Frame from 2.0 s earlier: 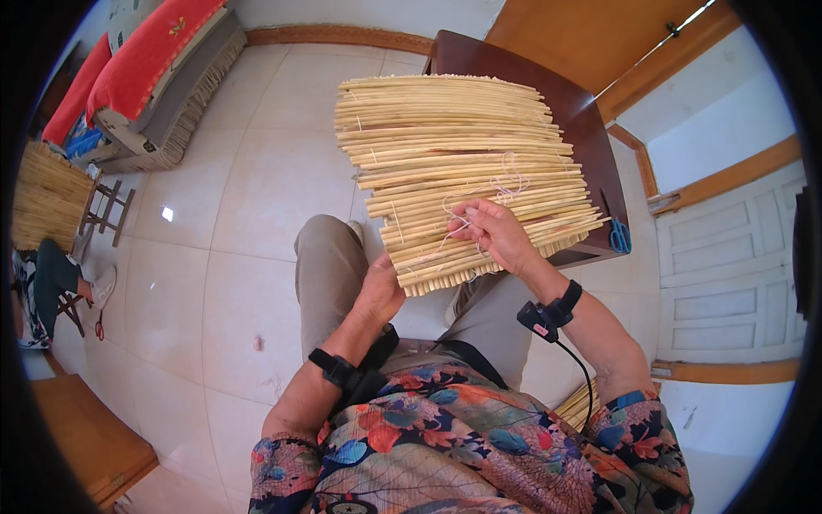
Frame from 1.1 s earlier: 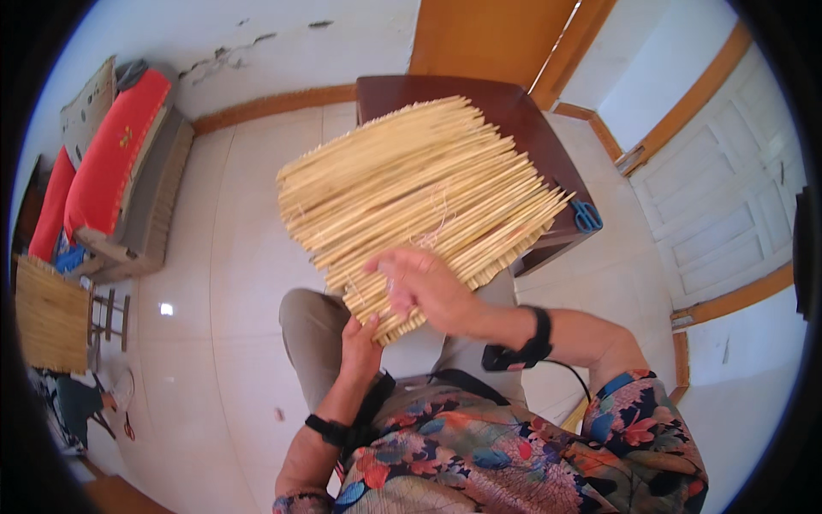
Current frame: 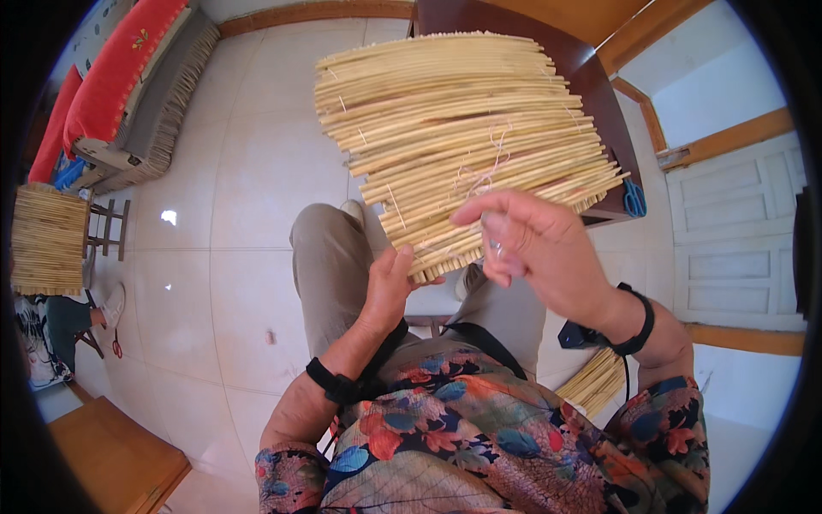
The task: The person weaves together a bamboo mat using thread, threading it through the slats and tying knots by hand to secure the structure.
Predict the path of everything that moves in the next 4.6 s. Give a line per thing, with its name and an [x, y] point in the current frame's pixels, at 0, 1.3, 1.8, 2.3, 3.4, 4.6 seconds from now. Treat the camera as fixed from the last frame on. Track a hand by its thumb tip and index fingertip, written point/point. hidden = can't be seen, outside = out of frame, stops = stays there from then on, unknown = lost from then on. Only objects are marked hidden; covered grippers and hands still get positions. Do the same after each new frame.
pale pink thread: [483, 173] [498, 177] stops
right hand: [494, 210]/[462, 217] [498, 234]/[482, 232] [533, 193]/[529, 185] [442, 242]/[441, 235] [447, 249]/[444, 244] [445, 257]/[438, 250]

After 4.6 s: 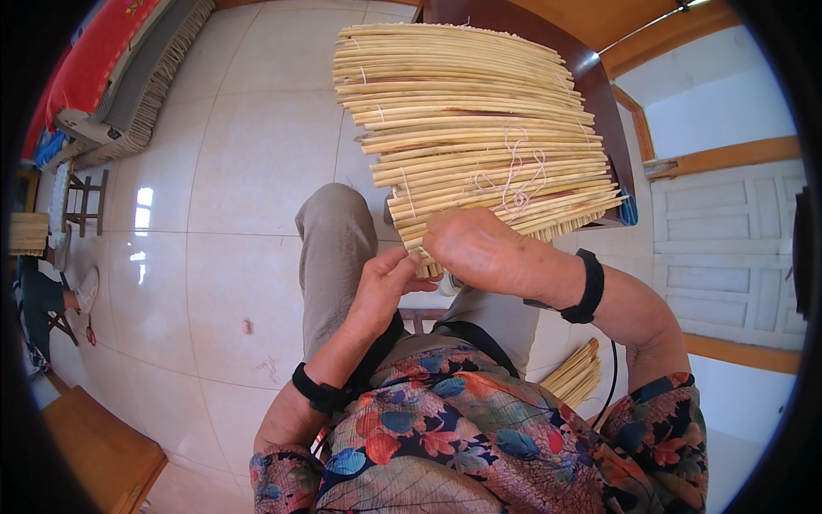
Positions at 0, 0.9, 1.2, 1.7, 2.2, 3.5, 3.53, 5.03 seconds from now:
left hand: [414, 255]/[431, 251] [420, 253]/[435, 261] [420, 253]/[436, 263] [419, 252]/[436, 263] [420, 251]/[437, 259] [437, 265]/[442, 261] [437, 265]/[442, 262] [424, 271]/[441, 260]
right hand: [452, 256]/[445, 249] [464, 249]/[462, 243] [462, 249]/[460, 243] [461, 245]/[457, 240] [458, 245]/[454, 240] [452, 251]/[451, 241] [452, 251]/[450, 240] [479, 250]/[477, 217]

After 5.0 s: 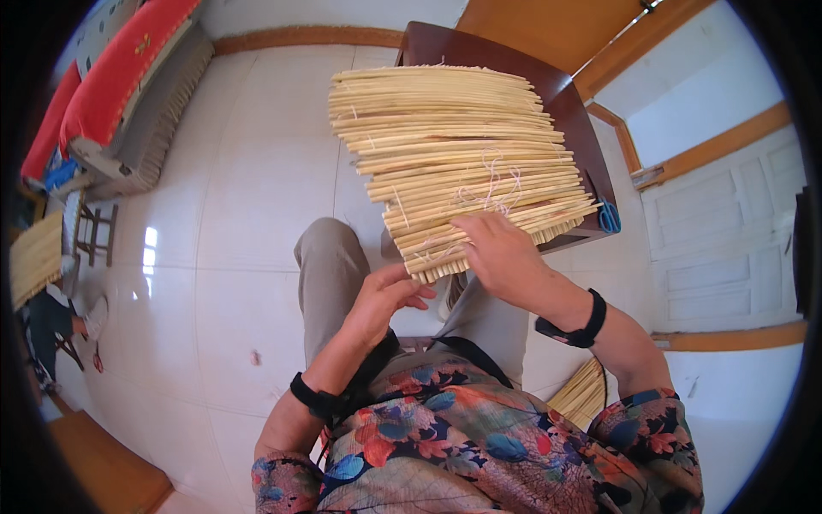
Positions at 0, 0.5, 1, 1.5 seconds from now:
bamboo slat mat: [460, 162] [477, 167] [543, 108] [572, 90]
pale pink thread: [492, 189] [509, 185] hidden hidden
left hand: [416, 282]/[432, 273] [425, 305]/[445, 292] [333, 248]/[351, 237] [343, 239]/[359, 232]
right hand: [465, 258]/[459, 228] [481, 251]/[479, 220] [604, 152]/[627, 112] [663, 82]/[673, 43]

